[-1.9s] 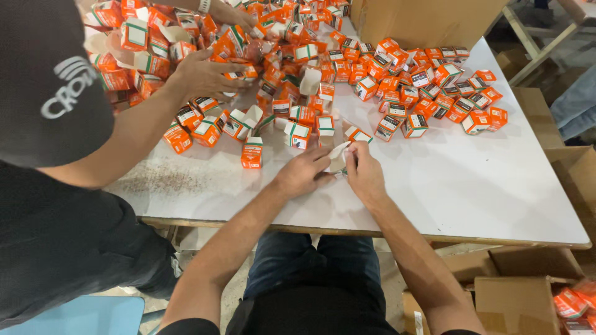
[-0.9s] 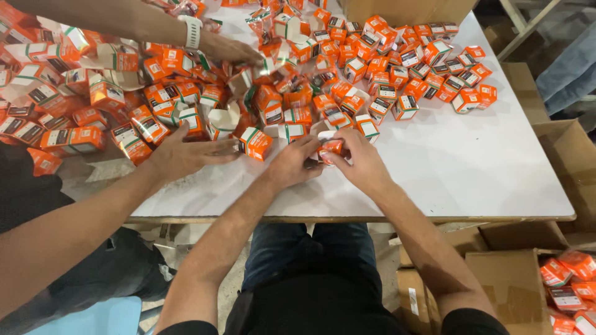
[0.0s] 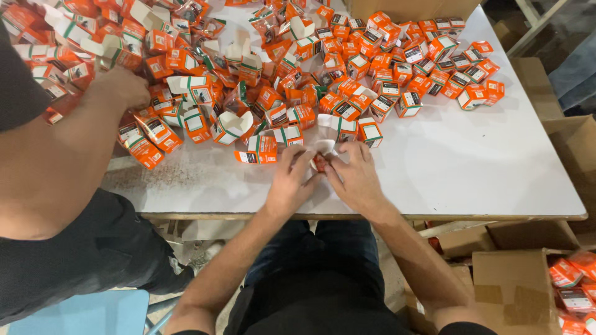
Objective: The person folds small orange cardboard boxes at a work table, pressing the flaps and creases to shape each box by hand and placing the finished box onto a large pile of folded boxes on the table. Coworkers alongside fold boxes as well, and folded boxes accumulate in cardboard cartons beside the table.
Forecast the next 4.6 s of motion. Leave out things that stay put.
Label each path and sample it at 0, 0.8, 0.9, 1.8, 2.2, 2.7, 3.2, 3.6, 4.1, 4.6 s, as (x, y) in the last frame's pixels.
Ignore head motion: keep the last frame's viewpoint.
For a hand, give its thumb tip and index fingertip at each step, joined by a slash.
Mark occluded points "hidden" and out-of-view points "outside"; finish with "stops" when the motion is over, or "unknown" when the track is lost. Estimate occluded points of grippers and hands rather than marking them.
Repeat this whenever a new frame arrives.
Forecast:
small orange cardboard box: (321, 158) (317, 172) (316, 171) (322, 184) (357, 193) (417, 118) stops
small orange cardboard box: (370, 132) (370, 132) (370, 132) (370, 132) (370, 132) (370, 132) (370, 132) (376, 134) (374, 159) (339, 176)
orange plastic parts packet: hidden hidden hidden hidden hidden hidden (361, 182) (417, 184) (371, 188) (362, 182)
left hand: (322, 177)/(313, 153) (318, 194)/(319, 177) (317, 194)/(317, 180) (318, 201)/(319, 191) (306, 202)/(305, 187) (259, 102)/(257, 102) (358, 193)/(355, 186) (382, 150)/(380, 124) (350, 185)/(371, 161) (322, 194)/(328, 181)
right hand: (327, 170)/(327, 159) (322, 189)/(322, 172) (322, 187)/(320, 173) (324, 199)/(325, 187) (364, 204)/(362, 193) (392, 154)/(394, 140) (372, 173)/(358, 160) (422, 173)/(422, 160) (357, 184)/(362, 161) (348, 177)/(348, 165)

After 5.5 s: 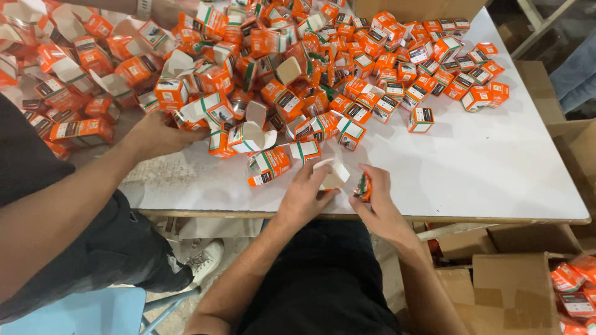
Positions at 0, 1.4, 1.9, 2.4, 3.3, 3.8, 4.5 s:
small orange cardboard box: (331, 177) (328, 173) (332, 173) (334, 179) (343, 187) (475, 112) (475, 112)
orange plastic parts packet: (363, 188) (325, 179) hidden hidden hidden hidden hidden
left hand: (337, 191)/(330, 166) (329, 197)/(325, 169) (327, 195)/(328, 176) (328, 200)/(329, 184) (327, 208)/(333, 196) (312, 175)/(304, 134) (315, 155)/(304, 125)
right hand: (353, 198)/(363, 168) (329, 191)/(332, 175) (331, 191)/(332, 171) (336, 183)/(343, 175) (344, 204)/(343, 191) (358, 119)/(358, 113) (411, 90)/(413, 85)

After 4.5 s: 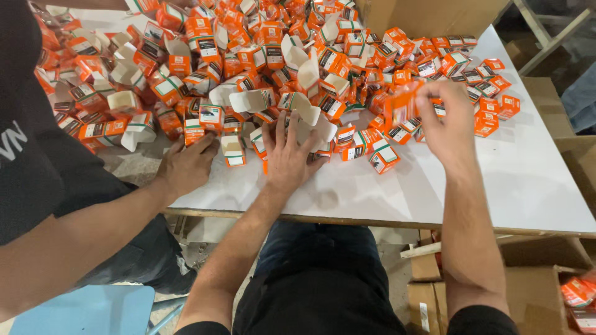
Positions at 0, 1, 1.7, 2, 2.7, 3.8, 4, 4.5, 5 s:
small orange cardboard box: (327, 159) (327, 159) (322, 171) (326, 182) (336, 195) (338, 184) stops
orange plastic parts packet: (404, 102) (383, 203) (387, 188) (346, 208) hidden (339, 186) (335, 191) hidden hidden
left hand: (324, 162)/(314, 133) (320, 148)/(314, 131) (325, 183)/(324, 170) (324, 205)/(321, 178) (338, 215)/(331, 193) (337, 208)/(332, 178) (336, 206)/(333, 176) (335, 204)/(337, 185) (334, 205)/(334, 189)
right hand: (420, 101)/(422, 97) (379, 198)/(378, 184) (395, 159)/(385, 175) (331, 207)/(330, 192) (347, 190)/(353, 184) (343, 194)/(341, 180) (335, 188)/(338, 180) (338, 195)/(341, 175) (343, 192)/(340, 181)

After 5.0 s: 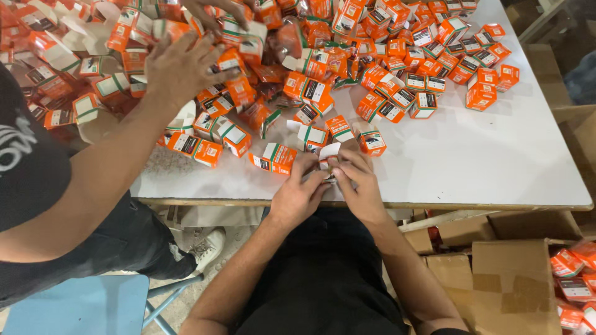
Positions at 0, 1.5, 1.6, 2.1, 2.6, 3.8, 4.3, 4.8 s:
small orange cardboard box: (330, 164) (514, 120) stops
small orange cardboard box: (313, 139) (313, 139) (313, 139) (304, 139) (306, 145) (341, 165) (328, 166) (329, 167)
small orange cardboard box: (372, 142) (372, 142) (358, 139) (324, 132) stops
orange plastic parts packet: hidden hidden hidden hidden (373, 106) (362, 160) (346, 170) (353, 162)
left hand: (327, 187)/(326, 171) (321, 192)/(315, 171) (322, 191)/(317, 169) (320, 147)/(306, 132) (325, 156)/(307, 139) (328, 173)/(326, 164) (327, 181)/(311, 175) (329, 187)/(326, 148)
right hand: (336, 173)/(332, 162) (376, 151)/(385, 133) (350, 157)/(361, 139) (334, 104)/(336, 92) (386, 89)/(384, 89) (352, 154)/(357, 150) (338, 178)/(346, 160) (361, 185)/(358, 167)

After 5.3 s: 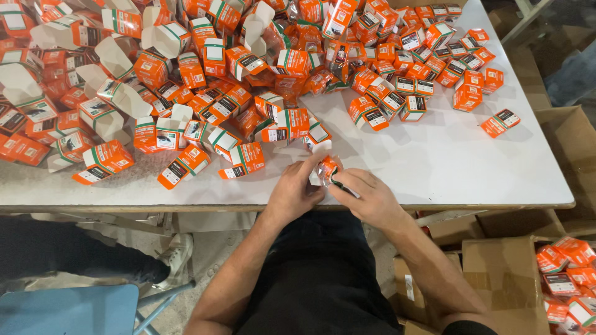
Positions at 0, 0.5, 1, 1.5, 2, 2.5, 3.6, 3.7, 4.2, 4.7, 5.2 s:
small orange cardboard box: (320, 171) (329, 173) (326, 171) (334, 172) (329, 168) (328, 179) (451, 106) stops
small orange cardboard box: (365, 112) (365, 112) (365, 112) (365, 112) (365, 112) (365, 112) (365, 112) (355, 116) (319, 177) (319, 177) (310, 173)
orange plastic parts packet: hidden hidden hidden hidden hidden hidden hidden hidden (314, 83) (351, 137) (348, 149)
left hand: (321, 191)/(323, 154) (325, 193)/(325, 168) (323, 192)/(318, 172) (324, 194)/(321, 175) (325, 189)/(325, 178) (321, 191)/(310, 183) (320, 189)/(316, 169) (321, 189)/(313, 162) (324, 192)/(315, 160) (329, 192)/(316, 160) (321, 189)/(303, 160)
right hand: (344, 192)/(334, 186) (333, 171)/(330, 161) (329, 178)/(329, 171) (330, 172)/(344, 159) (333, 184)/(331, 168) (327, 192)/(328, 172) (374, 135)/(380, 112) (365, 125)/(363, 118) (309, 95)/(311, 71) (355, 130)/(358, 122) (329, 162)/(324, 145)

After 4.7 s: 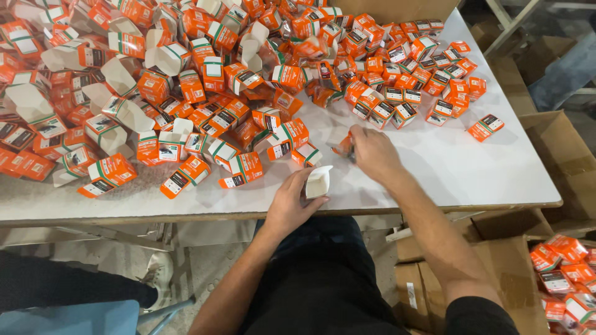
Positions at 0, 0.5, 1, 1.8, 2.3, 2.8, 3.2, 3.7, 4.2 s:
small orange cardboard box: (317, 183) (306, 180) (313, 180) (319, 177) (321, 177) (318, 174) (320, 175) (317, 176) (326, 173)
orange plastic parts packet: (346, 145) (343, 157) (340, 170) (348, 174) (354, 177) (324, 177) (321, 179) (317, 181) (327, 174)
left hand: (327, 199)/(313, 169) (319, 197)/(300, 169) (319, 193)/(308, 168) (312, 198)/(305, 186) (320, 194)/(318, 166) (318, 194)/(313, 167) (319, 196)/(315, 171) (319, 194)/(308, 172) (318, 193)/(321, 178)
right hand: (350, 139)/(352, 131) (326, 171)/(320, 154) (329, 170)/(327, 159) (332, 174)/(332, 167) (338, 187)/(367, 160) (320, 187)/(326, 166) (324, 193)/(325, 170) (320, 177)/(321, 174) (325, 182)/(332, 167)

